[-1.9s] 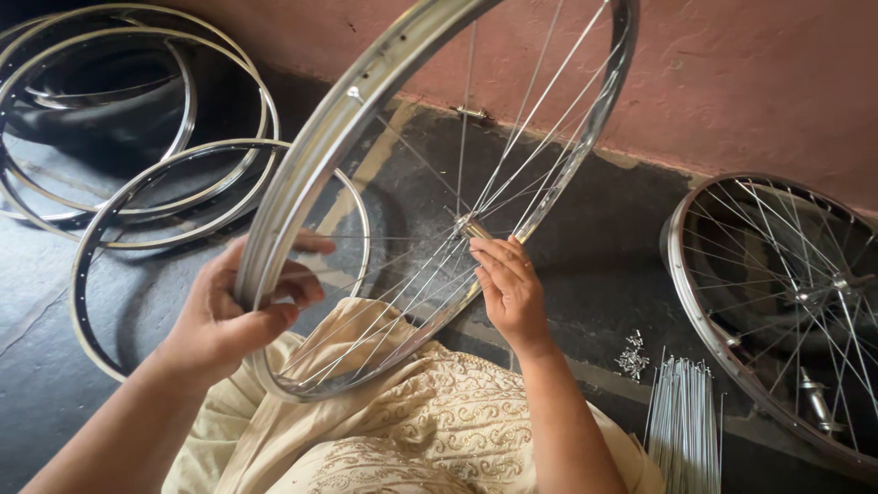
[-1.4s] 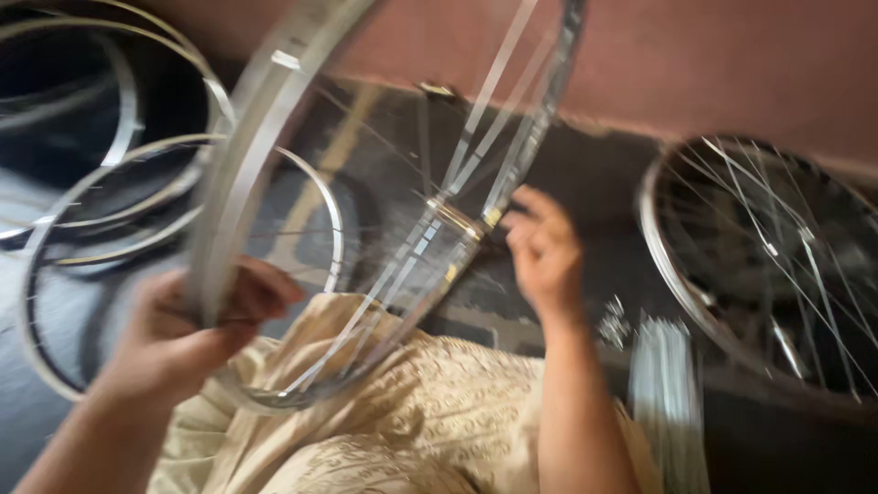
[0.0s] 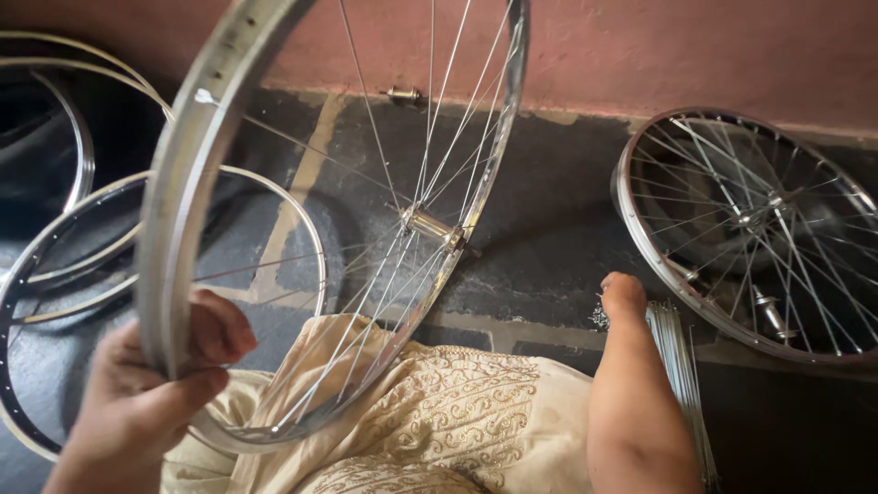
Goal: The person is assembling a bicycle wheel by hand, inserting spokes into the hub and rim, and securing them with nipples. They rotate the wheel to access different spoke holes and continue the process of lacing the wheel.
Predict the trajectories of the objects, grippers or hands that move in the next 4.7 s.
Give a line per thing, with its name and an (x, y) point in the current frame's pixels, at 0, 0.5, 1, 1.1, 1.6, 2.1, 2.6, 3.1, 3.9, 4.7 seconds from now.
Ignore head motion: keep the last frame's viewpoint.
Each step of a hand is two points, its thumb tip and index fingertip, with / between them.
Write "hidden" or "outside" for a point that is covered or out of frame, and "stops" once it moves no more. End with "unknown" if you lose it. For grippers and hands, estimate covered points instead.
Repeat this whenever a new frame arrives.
partly laced bicycle wheel: (398, 213) (409, 207) (401, 214) (406, 214) (422, 210) (407, 217) (389, 224) (395, 222) (392, 221) (383, 226)
left hand: (221, 384)/(215, 359) (441, 327)/(427, 294) (404, 330)/(448, 302) (436, 307)/(466, 292) (507, 299)/(513, 297) (468, 306)/(474, 306) (467, 308)/(476, 304) (475, 301)/(482, 300) (462, 302)/(481, 288) (471, 303)/(505, 281)
right hand: (603, 280)/(600, 277) (423, 461)/(429, 447) (432, 421)/(433, 412) (427, 424)/(432, 412) (437, 433)/(444, 421) (519, 406)/(518, 402) (480, 347)/(480, 338) (474, 336)/(473, 330) (459, 348)/(452, 334) (403, 298)/(468, 197)

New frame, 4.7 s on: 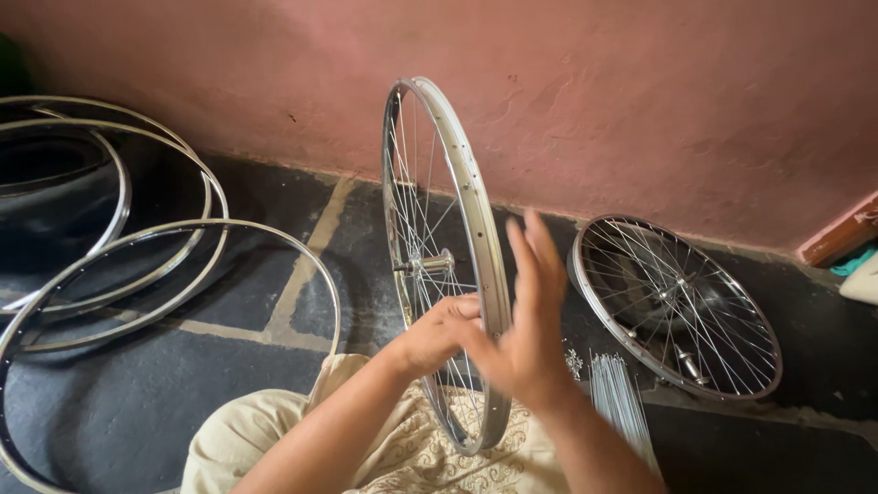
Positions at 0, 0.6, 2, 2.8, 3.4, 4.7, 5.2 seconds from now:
small metal spoke nipple: hidden hidden hidden (519, 340) (501, 335) hidden hidden
left hand: (486, 329)/(508, 316) (487, 333)/(499, 333) (481, 335)/(481, 337) (493, 333)/(495, 338) (495, 332)/(498, 336) (490, 327)/(497, 328) (483, 330)/(490, 318)
right hand: (456, 309)/(519, 235) (460, 399)/(519, 352) (476, 386)/(499, 338) (526, 344)/(531, 337) (503, 340)/(510, 331) (505, 346)/(502, 331) (497, 346)/(495, 332)

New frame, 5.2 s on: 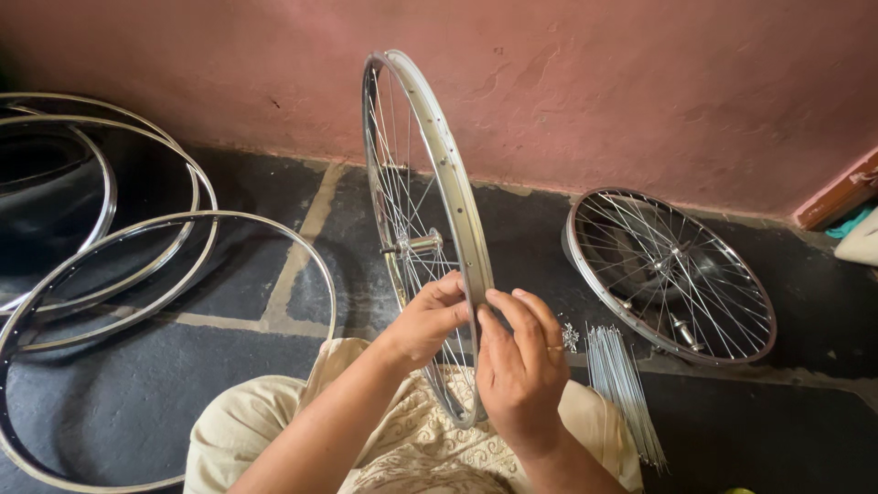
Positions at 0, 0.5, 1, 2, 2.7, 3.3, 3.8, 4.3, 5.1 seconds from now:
partly laced bicycle wheel: (424, 243) (424, 243) (426, 241) (425, 242) (424, 242) (426, 242) (415, 240) (383, 236) (379, 245)
left hand: (476, 307)/(483, 295) (475, 305)/(489, 295) (476, 303)/(489, 304) (473, 300)/(479, 317) (471, 302)/(492, 295) (479, 353)/(478, 346) (421, 308)/(408, 265) (346, 270)/(309, 202) (302, 382)/(268, 285)
right hand: (488, 321)/(485, 307) (489, 325)/(486, 308) (490, 329)/(486, 310) (479, 387)/(499, 340) (490, 363)/(487, 325) (492, 362)/(489, 326) (458, 360)/(460, 327) (318, 434)/(295, 391) (616, 396)/(617, 379)

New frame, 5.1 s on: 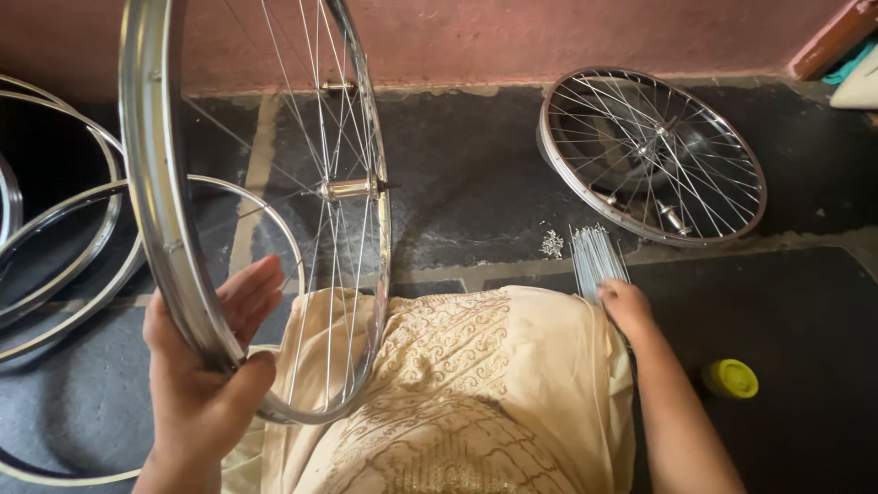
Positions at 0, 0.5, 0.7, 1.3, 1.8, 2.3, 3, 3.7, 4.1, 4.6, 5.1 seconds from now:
partly laced bicycle wheel: (316, 188) (337, 186) (345, 185) (358, 180) (344, 178) (342, 179) (337, 177) (333, 177) (345, 177) (360, 178) (374, 185)
thin steel spoke: hidden hidden hidden (596, 125) (495, 182) (471, 205) (488, 195) (484, 193) (455, 197) (431, 192) (441, 199)
left hand: (264, 354)/(186, 261) (239, 340)/(180, 246) (244, 339)/(184, 249) (227, 295)/(177, 221) (174, 282)/(122, 202) (162, 291)/(102, 199) (172, 291)/(111, 208) (170, 302)/(110, 216) (189, 306)/(136, 217) (215, 296)/(223, 230) (355, 189)/(364, 186)
right hand: (607, 292)/(607, 276) (546, 356)/(549, 353) (578, 327)/(585, 325) (587, 197)/(590, 175) (492, 183)/(502, 180) (439, 188)/(437, 179) (445, 185)/(449, 183) (446, 186)/(449, 187) (434, 190)/(428, 190) (387, 195)/(404, 180) (401, 201)/(419, 183)

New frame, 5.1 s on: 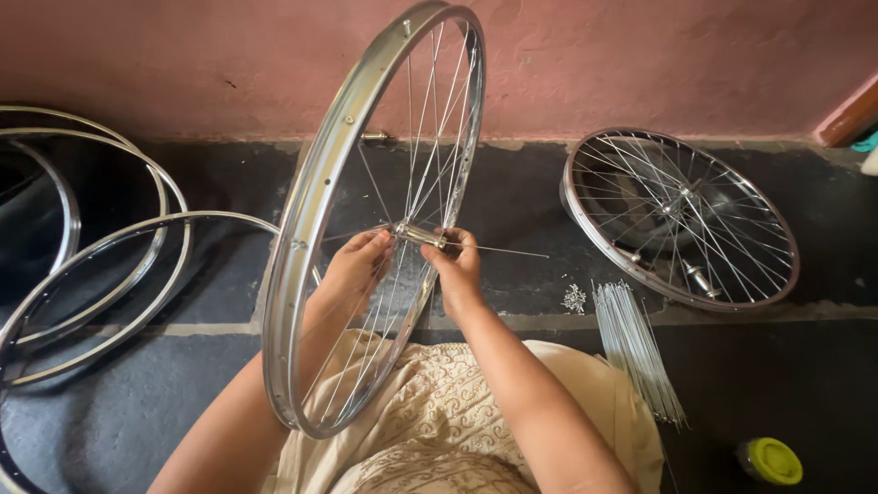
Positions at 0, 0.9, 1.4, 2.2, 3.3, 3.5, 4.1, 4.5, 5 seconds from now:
partly laced bicycle wheel: (401, 231) (395, 231) (381, 230) (386, 225) (385, 224) (389, 225) (360, 203) (374, 200) (381, 202)
thin steel spoke: (464, 247) (318, 218) (326, 227) (331, 219) hidden hidden hidden hidden hidden
left hand: (382, 234)/(390, 231) (229, 188)/(231, 197) (325, 154)/(250, 155) (276, 275)/(287, 251) (318, 384)/(324, 325) (324, 386)/(333, 371) (264, 302)/(248, 274) (261, 321)/(247, 283) (298, 347)/(298, 309)
right hand: (425, 247)/(443, 231) (417, 248)/(438, 231) (403, 242)/(425, 225) (408, 242)/(436, 212) (401, 268)/(387, 258) (401, 264)/(384, 252) (584, 299)/(586, 299) (580, 322)/(589, 320) (583, 315)/(586, 312)

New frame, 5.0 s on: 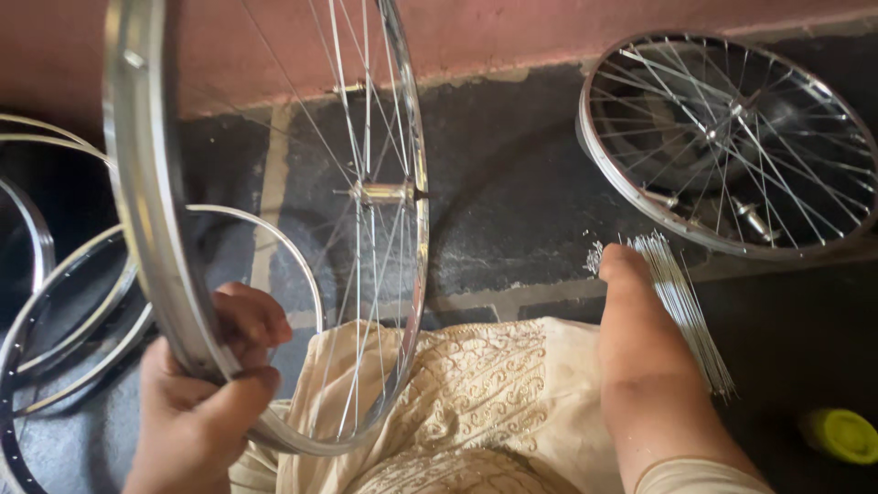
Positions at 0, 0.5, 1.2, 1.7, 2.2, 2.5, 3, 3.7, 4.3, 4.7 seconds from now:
partly laced bicycle wheel: (343, 193) (360, 199) (388, 222) (380, 211) (382, 213) (374, 220) (378, 217) (370, 225) (362, 227) (363, 227)
small metal spoke nipple: hidden hidden hidden hidden hidden hidden (505, 340) (469, 329) hidden hidden
left hand: (266, 387)/(256, 346) (327, 375)/(316, 340) (477, 382)/(466, 358) (453, 307)/(481, 295) (490, 302)/(486, 297) (450, 318)/(461, 313) (472, 299)/(482, 294) (471, 302)/(478, 296) (454, 314)/(467, 305) (451, 314)/(467, 287)
right hand: (610, 265)/(613, 260) (601, 224)/(606, 221) (448, 469)/(431, 455) (467, 427)/(459, 418) (471, 434)/(465, 425) (473, 443)/(469, 432) (513, 346)/(515, 332) (476, 333)/(479, 323) (476, 356)/(460, 341) (484, 365)/(465, 340)

